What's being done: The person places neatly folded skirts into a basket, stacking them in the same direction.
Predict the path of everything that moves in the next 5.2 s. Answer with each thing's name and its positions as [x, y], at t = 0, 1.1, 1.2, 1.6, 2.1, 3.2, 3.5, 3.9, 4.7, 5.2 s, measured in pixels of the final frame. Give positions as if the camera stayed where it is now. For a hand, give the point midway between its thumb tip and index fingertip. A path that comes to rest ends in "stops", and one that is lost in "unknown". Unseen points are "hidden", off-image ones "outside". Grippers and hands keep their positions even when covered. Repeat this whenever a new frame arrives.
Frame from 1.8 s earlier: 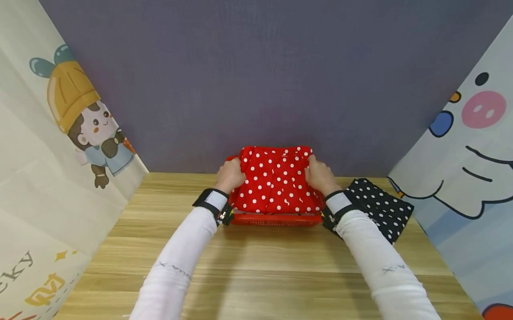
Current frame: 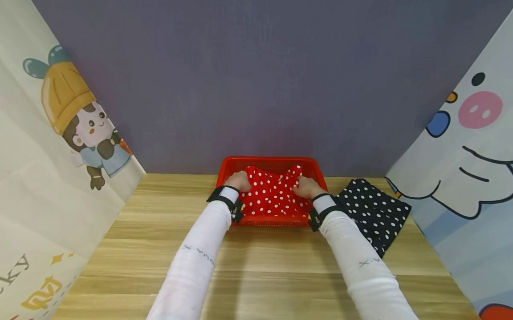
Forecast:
black polka-dot folded skirt: [371, 214] [371, 214] [371, 214] [371, 214] [371, 214] [371, 214] [368, 217] [369, 220] [367, 239] [357, 252]
left hand: [249, 186] [249, 192] [249, 192] [249, 194] [245, 205] [245, 248] [250, 255] [258, 260] [274, 264] [284, 269]
right hand: [298, 184] [298, 188] [299, 188] [308, 193] [322, 205] [365, 219] [366, 223] [365, 230] [365, 252] [353, 264]

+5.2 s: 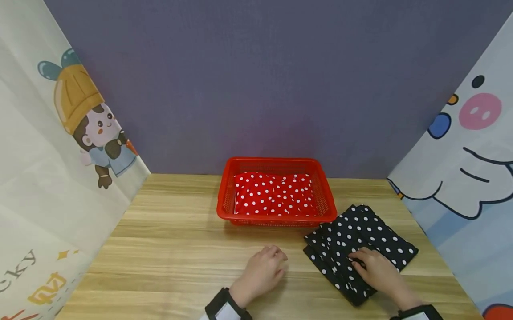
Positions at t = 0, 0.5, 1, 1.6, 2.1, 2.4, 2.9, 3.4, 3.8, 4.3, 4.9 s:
black polka-dot folded skirt: [361, 251] [351, 259] [334, 263] [320, 267] [308, 269] [301, 270] [286, 269] [276, 268] [272, 267] stops
left hand: [288, 267] [302, 273] [313, 283] [298, 288] [284, 287] [275, 287] [260, 283] [249, 279] [244, 277] [241, 274] [238, 252]
right hand: [356, 263] [346, 273] [326, 278] [313, 279] [332, 261] [332, 265] [319, 268] [309, 269] [304, 269] [302, 266] [310, 247]

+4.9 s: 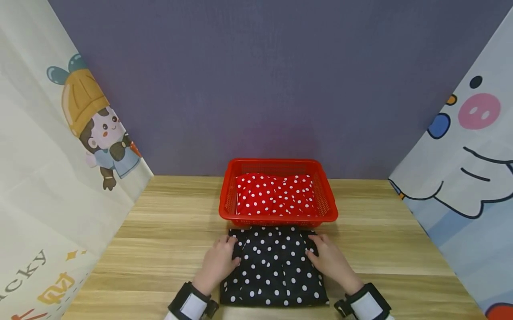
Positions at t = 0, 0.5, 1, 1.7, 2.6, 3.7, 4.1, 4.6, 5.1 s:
black polka-dot folded skirt: [273, 266] [272, 265] [272, 265] [273, 266] [276, 270] [277, 252] [278, 237] [277, 223] [278, 213]
left hand: [240, 252] [236, 252] [237, 256] [238, 254] [239, 259] [239, 242] [240, 227] [241, 212] [244, 201]
right hand: [311, 247] [314, 250] [314, 251] [312, 254] [319, 256] [322, 239] [321, 225] [319, 209] [319, 199]

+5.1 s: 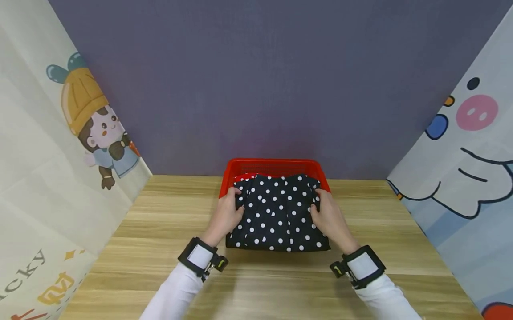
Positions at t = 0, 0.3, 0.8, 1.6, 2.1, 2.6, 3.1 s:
black polka-dot folded skirt: [277, 212] [278, 208] [278, 197] [277, 183] [278, 181] [278, 186] [277, 190]
left hand: [243, 200] [245, 194] [245, 186] [245, 171] [247, 168] [247, 174] [248, 177]
right hand: [318, 199] [319, 193] [316, 182] [314, 168] [313, 166] [311, 172] [309, 176]

